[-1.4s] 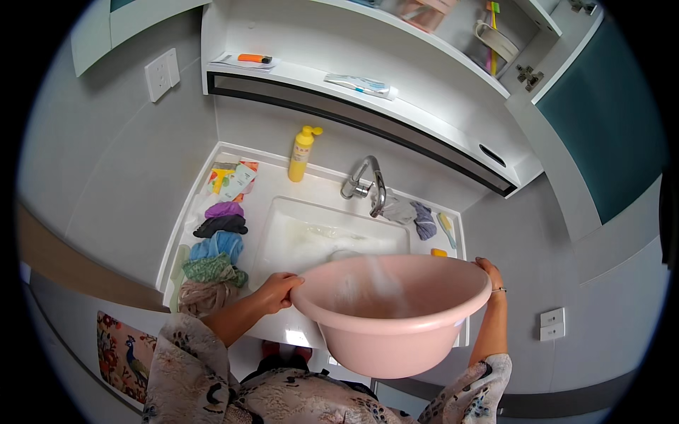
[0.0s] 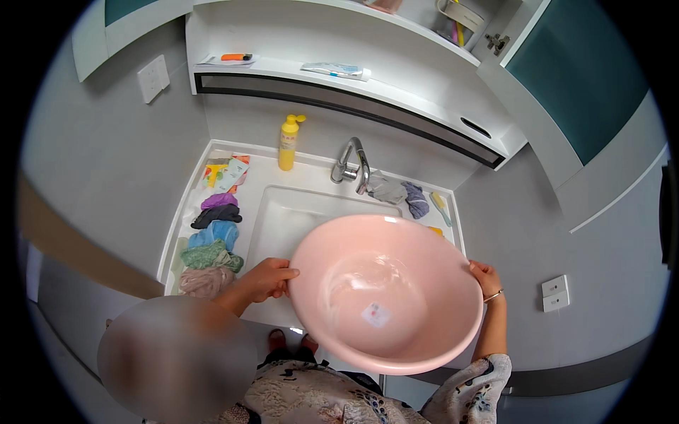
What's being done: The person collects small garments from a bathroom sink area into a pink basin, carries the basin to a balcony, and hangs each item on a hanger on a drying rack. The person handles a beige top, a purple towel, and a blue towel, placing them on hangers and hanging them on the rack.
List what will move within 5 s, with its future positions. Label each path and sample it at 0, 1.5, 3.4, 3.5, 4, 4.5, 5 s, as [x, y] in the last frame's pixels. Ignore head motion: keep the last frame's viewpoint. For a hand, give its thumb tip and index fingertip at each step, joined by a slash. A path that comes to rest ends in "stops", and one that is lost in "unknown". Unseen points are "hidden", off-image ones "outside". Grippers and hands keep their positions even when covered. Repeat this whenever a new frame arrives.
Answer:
pink plastic basin: [385, 294] [388, 285] [386, 262] [384, 260] [371, 266] [339, 262] [322, 251]
left hand: [296, 274]/[300, 275] [292, 269]/[300, 266] [298, 269]/[297, 276] [295, 260]/[293, 268] [285, 252]/[291, 257] [261, 231]/[263, 221] [252, 227]/[254, 219]
right hand: [471, 268]/[468, 263] [494, 236]/[470, 229] [462, 160]/[449, 187] [474, 155]/[451, 178] [468, 182]/[448, 198] [444, 249]/[426, 249] [399, 234]/[400, 239]

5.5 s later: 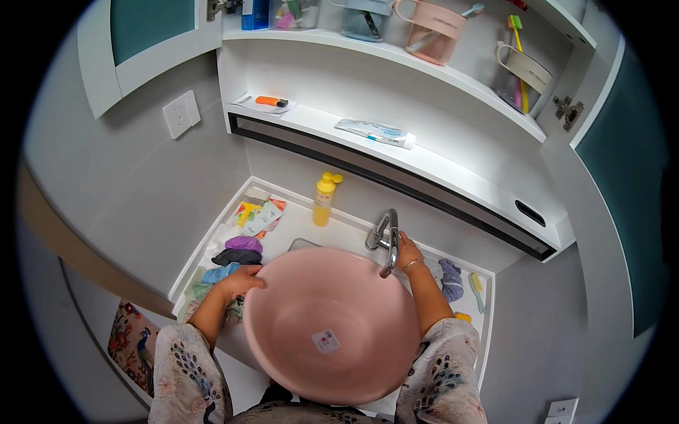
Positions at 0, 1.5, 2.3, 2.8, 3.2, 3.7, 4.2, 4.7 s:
pink plastic basin: [332, 323] [338, 320] [366, 317] [363, 342] [371, 362] [378, 305] [375, 300] [366, 313]
left hand: [266, 286]/[272, 278] [270, 280]/[271, 278] [304, 268]/[305, 262] [279, 286]/[287, 292] [285, 292]/[286, 301] [283, 274]/[291, 310] [274, 259]/[285, 286] [276, 276]/[284, 288]
right hand: [397, 250]/[396, 235] [412, 310]/[425, 298] [448, 336]/[454, 323] [489, 332]/[471, 321] [514, 323]/[478, 328] [493, 271]/[471, 280] [508, 275]/[479, 276] [505, 292]/[490, 292]

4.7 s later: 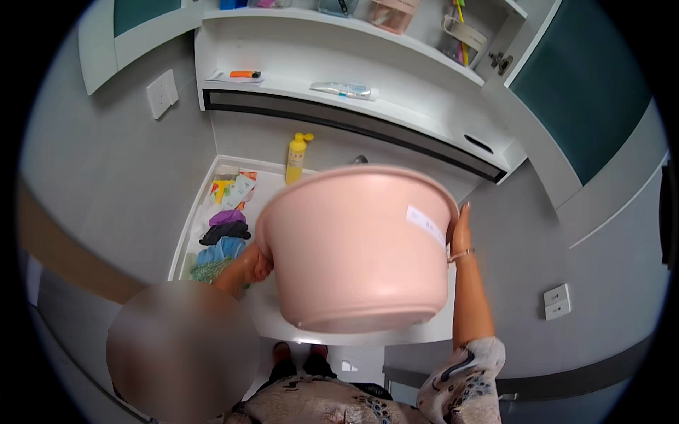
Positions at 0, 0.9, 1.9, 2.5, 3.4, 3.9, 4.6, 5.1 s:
pink plastic basin: [359, 247] [331, 297] [333, 300] [334, 296] stops
green patterned garment: [207, 272] [207, 272] [207, 272] [225, 271] [294, 313] stops
beige garment: hidden [216, 316] [216, 316] [216, 316] [210, 297] [200, 265] [316, 278] [316, 278]
left hand: [265, 238]/[276, 247] [246, 298]/[238, 276] [252, 300]/[246, 286] [219, 281]/[213, 261] [233, 303]/[222, 279] [199, 284]/[189, 269] [231, 268]/[219, 245] [217, 260]/[206, 241]
right hand: [470, 204]/[456, 211] [410, 283]/[396, 280] [412, 291]/[416, 273] [414, 291]/[412, 282] [412, 291]/[420, 270] stops

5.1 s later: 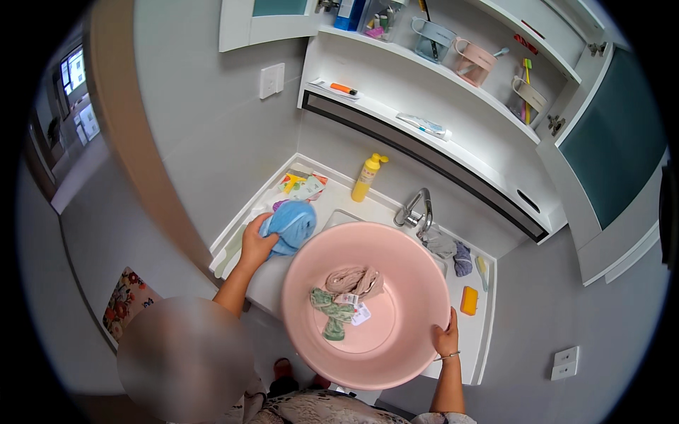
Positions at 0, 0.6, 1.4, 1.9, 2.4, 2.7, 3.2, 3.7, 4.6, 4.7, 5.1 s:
blue cloth: [290, 226] [333, 337] stops
purple and dark grey cloth bundle: [280, 205] [280, 205] [295, 218] [246, 241] [348, 315] [387, 341] stops
lavender garment: [462, 259] [462, 259] [462, 259] [462, 259] [462, 259] [462, 259] [462, 259] [456, 256] [360, 276] stops
left hand: [276, 235]/[272, 216] [301, 254]/[304, 239] [285, 229]/[286, 210] [248, 239]/[243, 225] [359, 318]/[342, 297] [304, 286]/[292, 260] [283, 282]/[277, 269] [283, 289]/[276, 278] stops
right hand: [437, 327]/[450, 308] [438, 329]/[451, 310] [439, 331]/[453, 313] [436, 326]/[449, 307] [438, 320]/[448, 305] [436, 321]/[446, 306] [453, 288]/[454, 284] [451, 268]/[463, 260] [455, 249]/[459, 238] [445, 254]/[452, 242] [435, 261]/[447, 247]

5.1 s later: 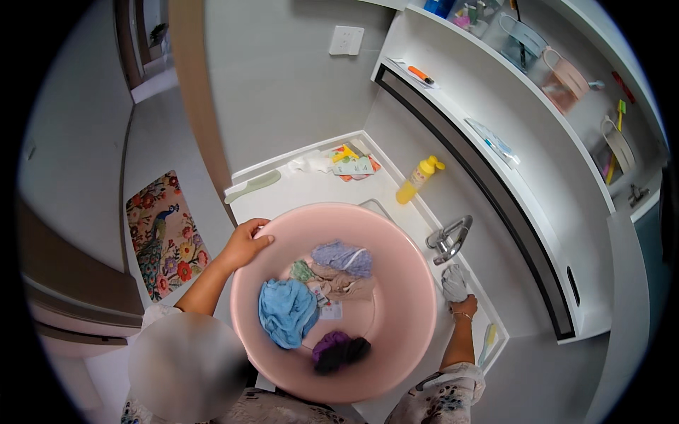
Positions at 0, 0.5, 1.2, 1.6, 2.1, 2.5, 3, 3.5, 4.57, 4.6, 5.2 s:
pink plastic basin: [333, 302] [339, 301] [340, 305] [325, 305] [179, 264] [110, 211] [116, 168] [111, 160] [125, 114] [127, 110] [149, 70]
light grey garment: [455, 282] [482, 314] [201, 126] stops
left hand: [271, 238]/[271, 226] [278, 235]/[278, 222] [263, 261]/[261, 232] [239, 261]/[236, 240] [125, 243]/[121, 224] [75, 222]/[70, 208] [83, 195]/[81, 188] [82, 186]/[79, 180] [98, 134]/[97, 130] [101, 130]/[99, 126] [126, 84]/[124, 82]
right hand: [449, 303]/[469, 296] [496, 311]/[504, 309] [421, 331]/[439, 314] [420, 331]/[436, 310] [279, 275]/[284, 249] [173, 184]/[169, 172] [159, 135]/[156, 134] [152, 123]/[150, 124] [156, 88]/[155, 88] [157, 85]/[157, 84] [175, 53]/[175, 53]

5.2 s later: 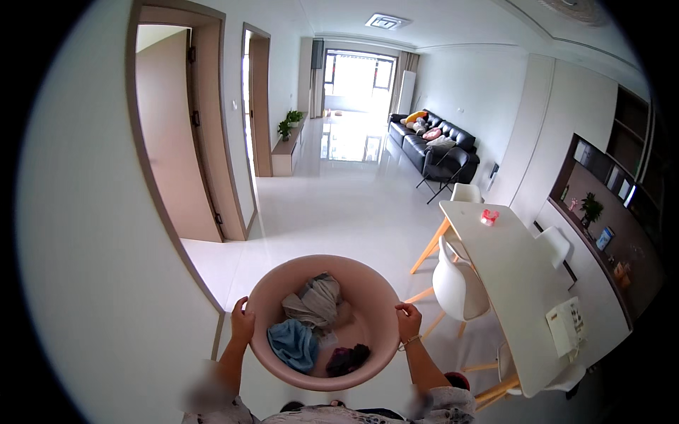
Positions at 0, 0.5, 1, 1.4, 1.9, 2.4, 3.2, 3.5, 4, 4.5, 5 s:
pink plastic basin: [324, 322] [335, 233] [353, 191] [349, 170] [360, 144] [352, 132] [355, 117] [350, 115] [356, 109] stops
left hand: [250, 313]/[245, 297] [281, 226]/[277, 216] [315, 187]/[311, 181] [318, 168]/[313, 163] [336, 140]/[332, 137] [331, 129]/[327, 127] [339, 116]/[336, 114] [336, 113]/[333, 111] [343, 108]/[341, 107] [343, 106]/[341, 105] [346, 103]/[344, 102]
right hand: [399, 309]/[397, 307] [389, 227]/[389, 226] [392, 188]/[392, 189] [380, 168]/[380, 168] [387, 144]/[388, 144] [372, 131]/[373, 131] [372, 116]/[372, 117] [365, 114]/[365, 115] [370, 108]/[370, 109] [367, 106]/[367, 107] [368, 103]/[368, 104]

